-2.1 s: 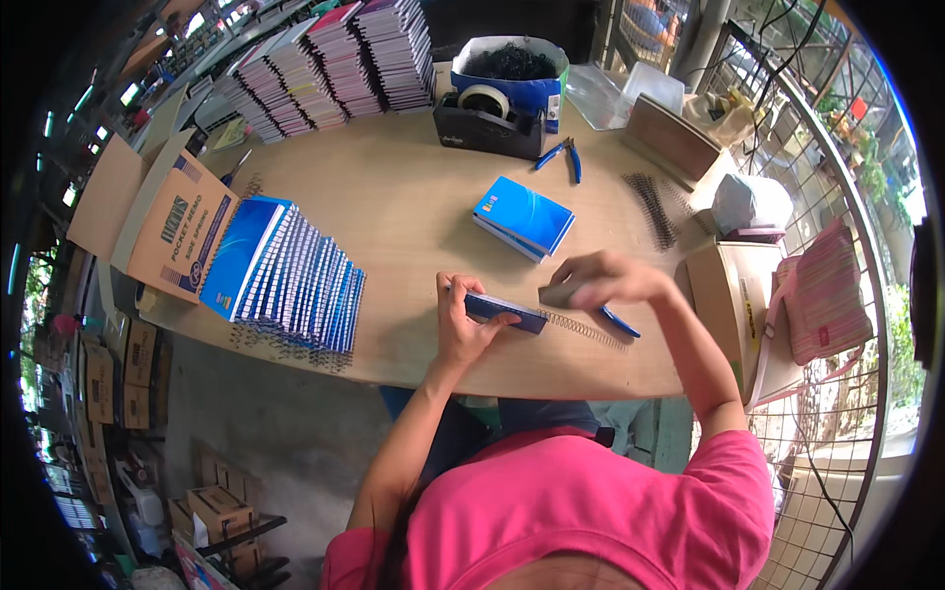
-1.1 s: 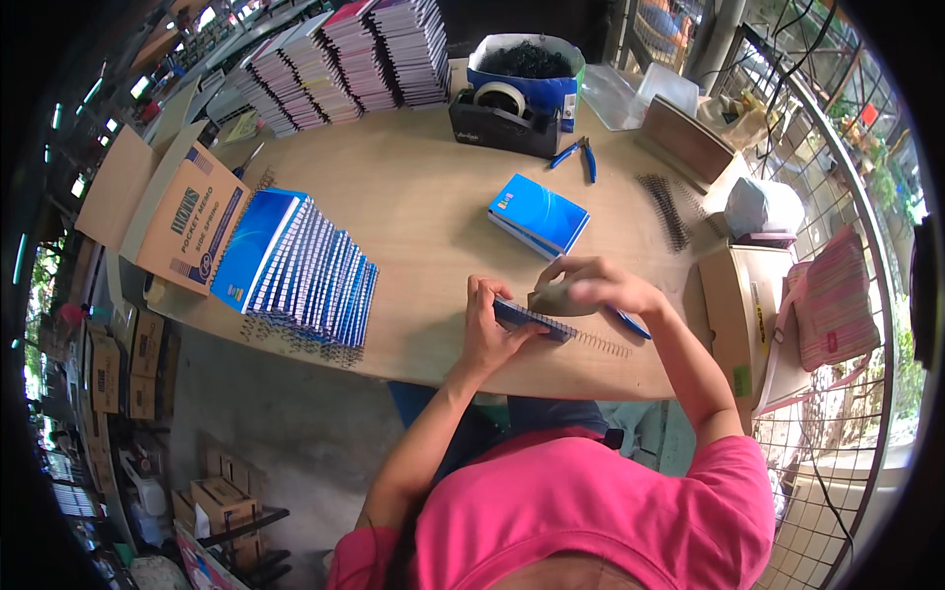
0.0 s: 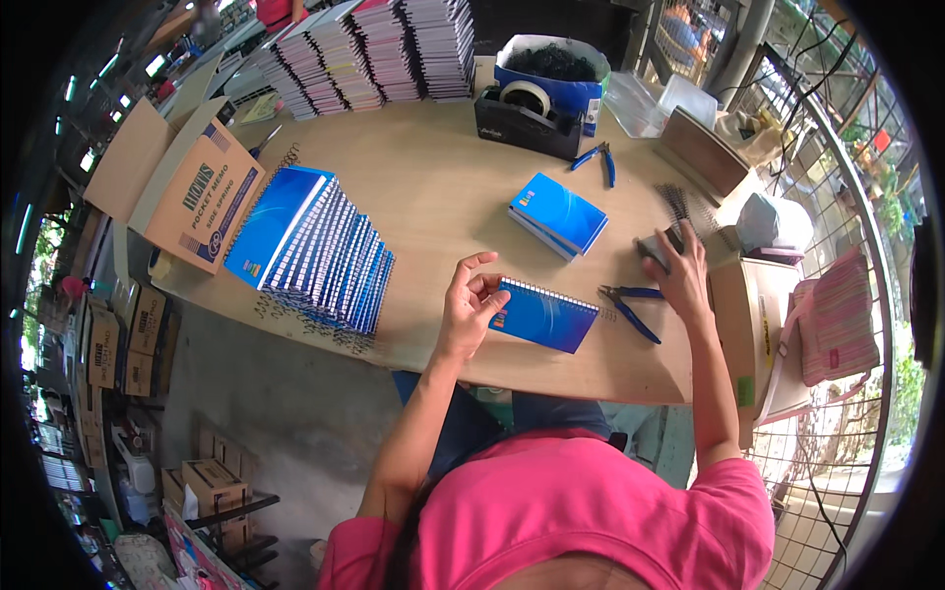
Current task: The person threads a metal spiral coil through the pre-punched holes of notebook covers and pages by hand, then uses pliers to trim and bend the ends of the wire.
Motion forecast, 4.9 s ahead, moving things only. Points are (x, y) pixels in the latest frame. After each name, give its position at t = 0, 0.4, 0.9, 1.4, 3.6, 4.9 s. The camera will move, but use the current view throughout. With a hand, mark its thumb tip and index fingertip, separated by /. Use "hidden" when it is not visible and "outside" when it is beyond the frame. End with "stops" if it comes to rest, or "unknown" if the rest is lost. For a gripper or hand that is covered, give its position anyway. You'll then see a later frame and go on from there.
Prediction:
blue pocket notebook: (542, 316) (535, 315) (540, 331) (358, 294) (271, 228) (271, 228)
blue pocket notebook: (560, 209) (560, 209) (560, 209) (560, 209) (514, 295) (520, 297)
blue-handled pliers: (629, 304) (638, 298) (566, 255) (614, 231) (609, 309) (609, 309)
metal spiral coil: (555, 296) (551, 295) (563, 315) (379, 271) hidden hidden
metal spiral coil: hidden hidden hidden hidden (588, 282) (587, 301)
left hand: (506, 293)/(488, 256) (507, 289)/(483, 247) (519, 290)/(494, 244) (346, 198)/(343, 186) (505, 285)/(490, 278) (511, 291)/(489, 285)
right hand: (639, 266)/(652, 241) (623, 309)/(639, 274) (572, 276)/(556, 256) (621, 250)/(623, 203) (579, 281)/(573, 271) (563, 294)/(573, 269)

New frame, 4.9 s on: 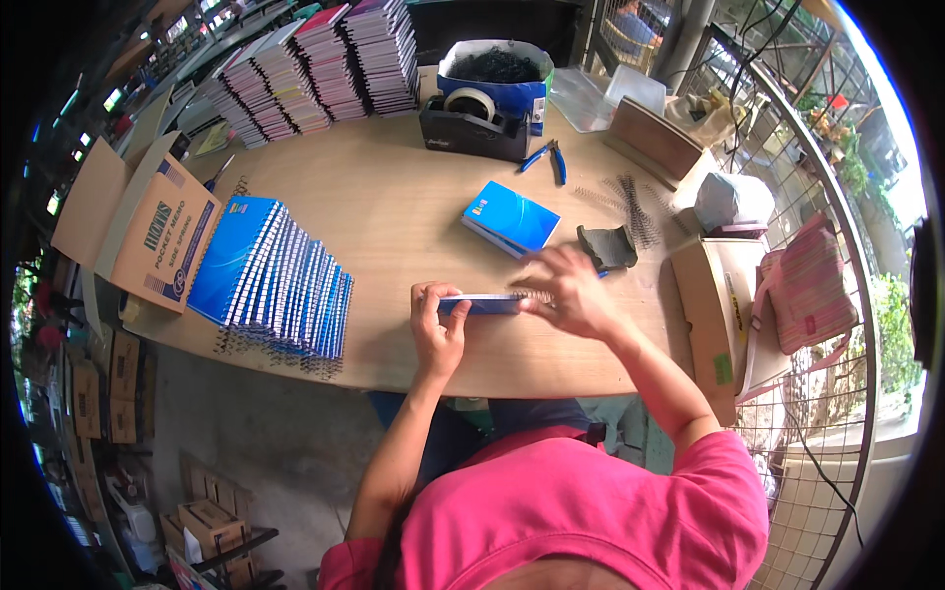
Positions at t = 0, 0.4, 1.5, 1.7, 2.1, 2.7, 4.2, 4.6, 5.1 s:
blue pocket notebook: (484, 304) (492, 306) (487, 311) (490, 311) (486, 316) (499, 315) (495, 331) (212, 220) (229, 253)
dark gray rubber pad: (607, 246) (586, 265) (533, 293) (523, 288) (506, 285) (486, 279) hidden (487, 296) (487, 296)
blue-handled pliers: (573, 308) (573, 308) (573, 308) (573, 308) (573, 308) (573, 308) (505, 284) (611, 226) (596, 297)
metal spiral coil: (554, 301) (570, 319) (538, 320) (531, 319) (519, 329) (515, 310) (516, 309) (178, 196) hidden
left hand: (476, 299)/(453, 295) (495, 305)/(461, 286) (494, 307)/(462, 285) (496, 311)/(459, 280) (455, 298)/(445, 281) (464, 299)/(444, 270) (460, 299)/(443, 255) (168, 257)/(154, 230) (275, 280)/(253, 253)
right hand: (528, 296)/(536, 270) (598, 264)/(564, 265) (533, 283)/(522, 287) (529, 273)/(515, 281) (504, 281)/(502, 282) (489, 269)/(488, 276) (520, 284)/(518, 269) (616, 231)/(615, 212) (612, 282)/(612, 263)

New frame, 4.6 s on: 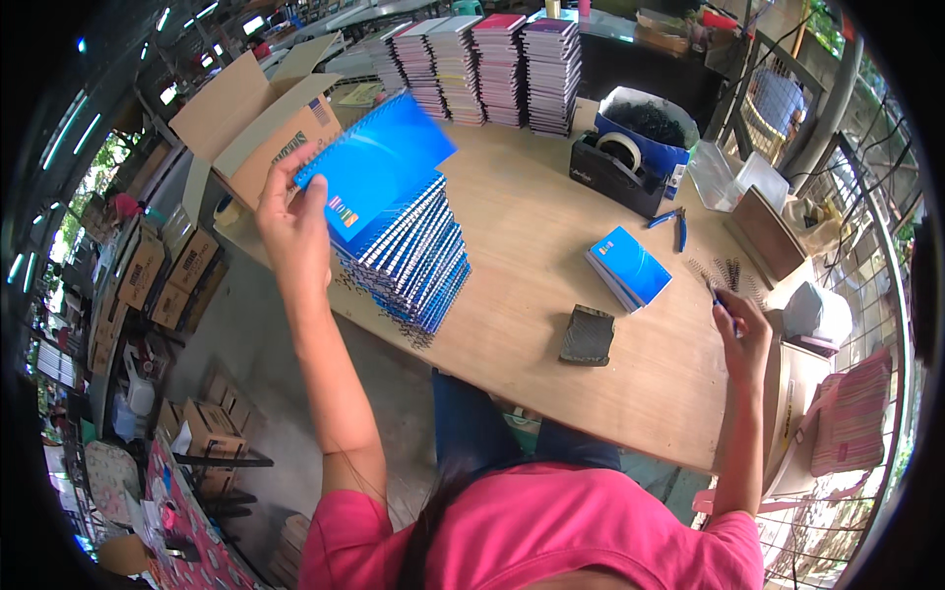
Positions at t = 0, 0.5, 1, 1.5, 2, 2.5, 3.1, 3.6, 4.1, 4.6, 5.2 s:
blue pocket notebook: (375, 165) (392, 201) stops
blue pocket notebook: (631, 265) (631, 265) (616, 264) (626, 293) (587, 353) (592, 357) (585, 357) (586, 357) (570, 354) (578, 355) (589, 361)
dark gray rubber pad: (588, 336) (588, 336) (588, 336) (588, 336) (588, 336) (588, 336) (588, 336) (588, 336) (585, 315) (645, 347) (629, 341)
blue-handled pliers: (721, 301) (684, 359) (702, 358) stops
metal spiral coil: hidden hidden (711, 274) (733, 279) (684, 329) (663, 362) (652, 367) (645, 368) (636, 368) (642, 393) (625, 380)
left hand: (323, 179)/(315, 149) (432, 241)/(421, 209) (609, 241)/(598, 229) (601, 271)/(592, 254) (561, 350)/(564, 332) (571, 349)/(569, 339) (563, 347)/(560, 340) (564, 348)/(561, 344) (584, 362)/(544, 338) (588, 362)/(556, 326) (599, 367)/(570, 328)
right hand: (717, 309)/(721, 292) (694, 355)/(700, 337) (718, 288)/(733, 272) (732, 270)/(733, 261) (679, 335)/(670, 317) (646, 365)/(645, 356) (632, 371)/(633, 354) (621, 372)/(626, 359) (578, 341)/(575, 305) (638, 351)/(615, 336) (624, 337)/(613, 332)

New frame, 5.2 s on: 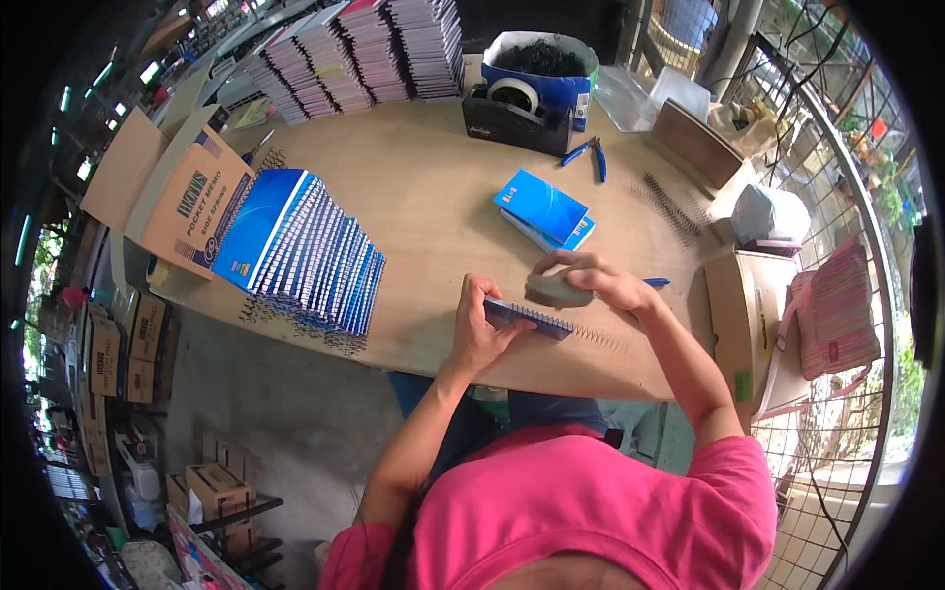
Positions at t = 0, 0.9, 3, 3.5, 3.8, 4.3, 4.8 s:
blue pocket notebook: (527, 319) (527, 313) (259, 223) stops
blue pocket notebook: (542, 205) (542, 205) (542, 205) (539, 202) (536, 184) (490, 316) (492, 320)
dark gray rubber pad: (560, 289) (520, 277) (533, 280) stops
blue-handled pliers: (645, 289) (645, 289) (614, 294) (632, 290) stops
metal spiral coil: (571, 329) (543, 303) hidden hidden hidden hidden hidden
metal spiral coil: hidden hidden hidden (659, 192) (661, 193) (592, 290) (576, 301)
left hand: (539, 322)/(498, 290) (494, 294)/(474, 260) (301, 172)/(321, 167) (515, 178)/(502, 162) (513, 168)/(500, 157) (460, 315)/(454, 300) (473, 317)/(458, 311)
right hand: (556, 285)/(546, 282) (544, 274)/(535, 256) (628, 306)/(628, 273) (655, 200)/(666, 187) (667, 182)/(670, 173) (579, 295)/(568, 279) (559, 304)/(553, 291)

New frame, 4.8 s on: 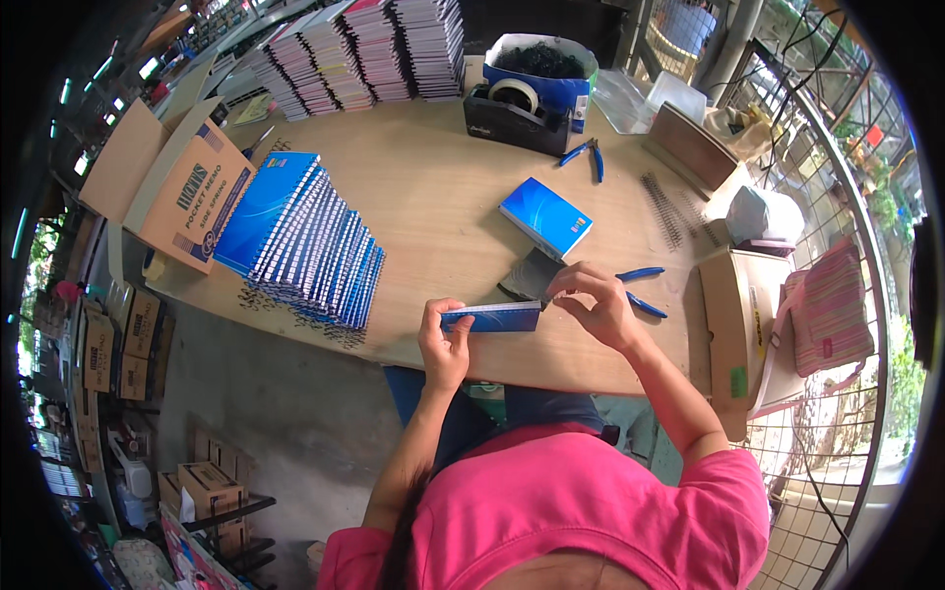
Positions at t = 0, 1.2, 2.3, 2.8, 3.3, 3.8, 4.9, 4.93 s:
blue pocket notebook: (490, 317) (493, 326) (514, 318) (510, 316) (518, 322) (503, 319) (474, 290) (445, 263)
dark gray rubber pad: (532, 276) (532, 276) (551, 291) (550, 286) (511, 289) (516, 301) stops
blue-handled pliers: (633, 288) (633, 288) (633, 288) (633, 288) (633, 288) (633, 288) (604, 225) (617, 215)
metal spiral coil: (574, 298) (569, 320) (576, 330) (552, 323) (534, 317) (517, 303) (475, 244) (441, 214)
left hand: (472, 313)/(457, 307) (502, 329)/(467, 313) (530, 326)/(483, 298) (487, 308)/(468, 284) (487, 304)/(462, 275) (469, 294)/(443, 264) (416, 276)/(386, 235) (371, 257)/(343, 219)
right hand: (558, 300)/(552, 287) (537, 305)/(553, 279) (559, 280)/(553, 293) (541, 273)/(545, 287) (521, 266)/(532, 288) (609, 296)/(613, 262) (594, 248)/(591, 217) (613, 236)/(612, 205)

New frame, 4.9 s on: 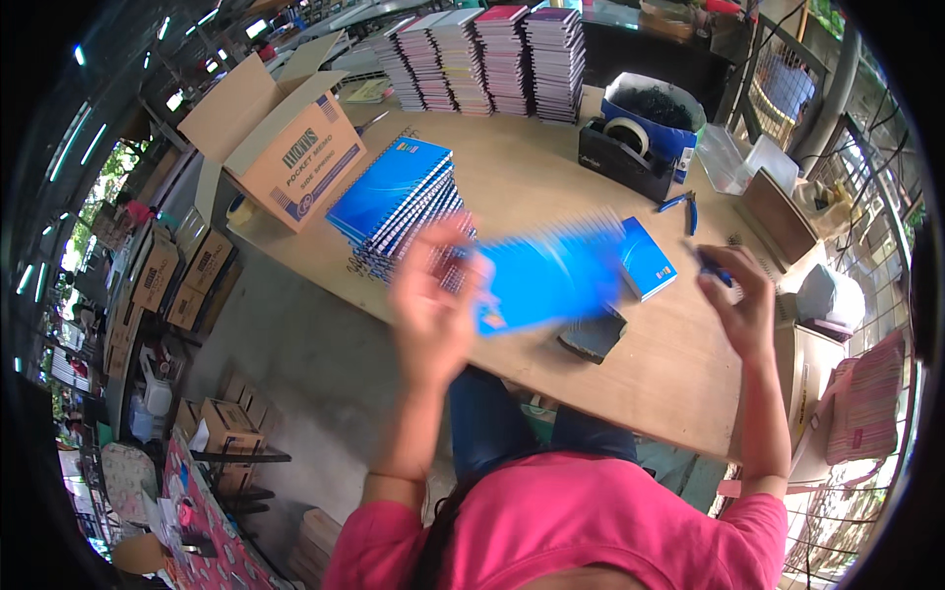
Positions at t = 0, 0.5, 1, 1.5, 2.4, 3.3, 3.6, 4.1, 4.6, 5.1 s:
blue pocket notebook: (546, 279) (386, 181) stops
blue pocket notebook: (644, 257) (644, 257) (645, 256) (636, 254) (563, 306) (573, 315) (574, 315) (575, 314) (576, 321) (563, 330)
dark gray rubber pad: (592, 335) (592, 335) (592, 335) (592, 335) (592, 335) (592, 335) (592, 335) (592, 335) (592, 335) (722, 298)
blue-handled pliers: (713, 267) (706, 336) (729, 332) stops
metal spiral coil: hidden hidden hidden hidden (743, 247) (642, 314) (644, 320) (636, 327) (635, 336) (638, 353)
left hand: (482, 257)/(461, 216) (338, 187)/(323, 172) (638, 238)/(624, 258) (648, 266)/(639, 278) (533, 298)/(537, 273) (569, 311)/(554, 300) (569, 311)/(554, 301) (569, 312)/(553, 302) (582, 324)/(555, 306) (575, 336)/(542, 304)
right hand: (697, 286)/(701, 257) (694, 347)/(709, 321) (673, 249)/(674, 254) (630, 216)/(630, 203) (745, 258)/(748, 257) (628, 319)/(623, 307) (624, 329)/(621, 314) (614, 326)/(616, 315) (625, 315)/(617, 296) (688, 343)/(668, 301)

